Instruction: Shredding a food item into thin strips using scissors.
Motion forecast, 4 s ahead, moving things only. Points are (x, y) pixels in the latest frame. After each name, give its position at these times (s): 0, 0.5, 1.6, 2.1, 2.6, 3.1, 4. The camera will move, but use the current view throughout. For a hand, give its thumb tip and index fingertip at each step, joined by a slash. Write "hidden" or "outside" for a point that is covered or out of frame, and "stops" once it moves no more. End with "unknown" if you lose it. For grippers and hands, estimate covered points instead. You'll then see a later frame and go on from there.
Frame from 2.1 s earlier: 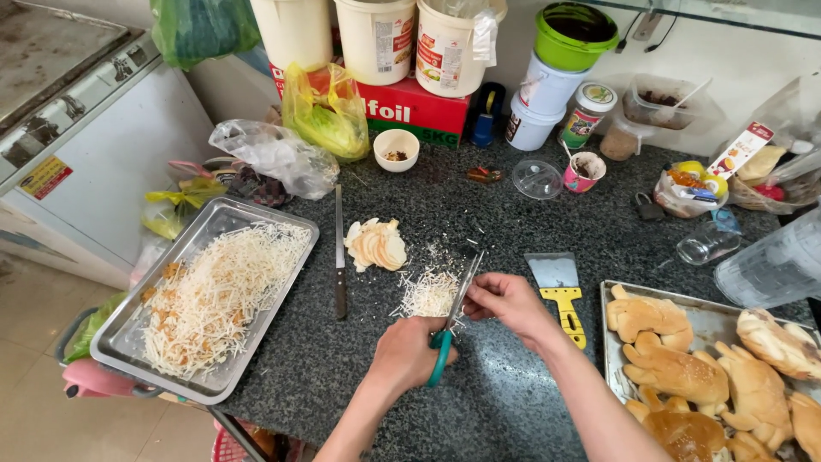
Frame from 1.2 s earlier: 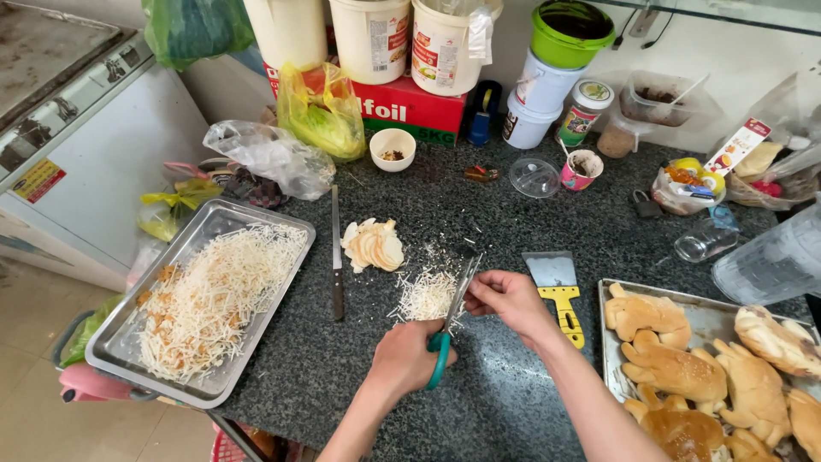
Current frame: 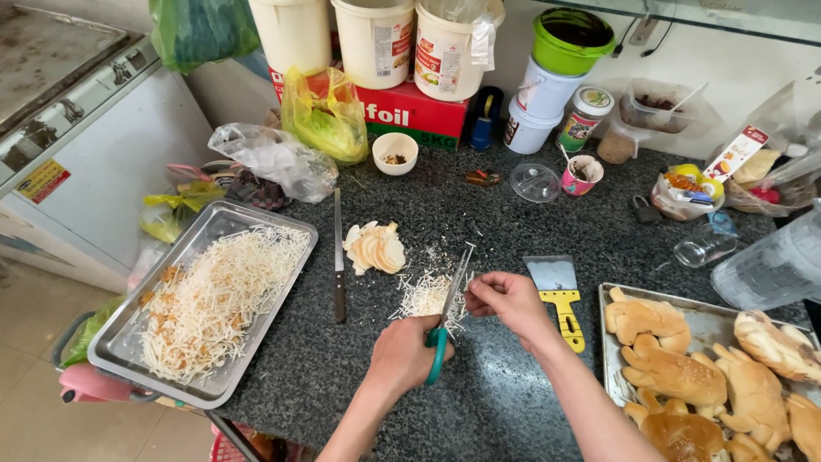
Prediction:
teal-handled scissors: (444, 320) (449, 327) (439, 322) (377, 330) (374, 331) (416, 334) (416, 332)
thin white bread slice: hidden hidden hidden hidden hidden (457, 238) (515, 256)
left hand: (445, 354)/(443, 345) (450, 359)/(445, 352) (442, 353)/(436, 334) (384, 353)/(379, 336) (385, 354)/(377, 341) (429, 360)/(422, 342) (427, 356)/(418, 342)
right hand: (474, 287)/(466, 290) (475, 286)/(467, 289) (487, 292)/(481, 292) (481, 298)/(476, 291) (460, 267)/(462, 256) (453, 254)/(469, 223) (529, 252)/(524, 252)

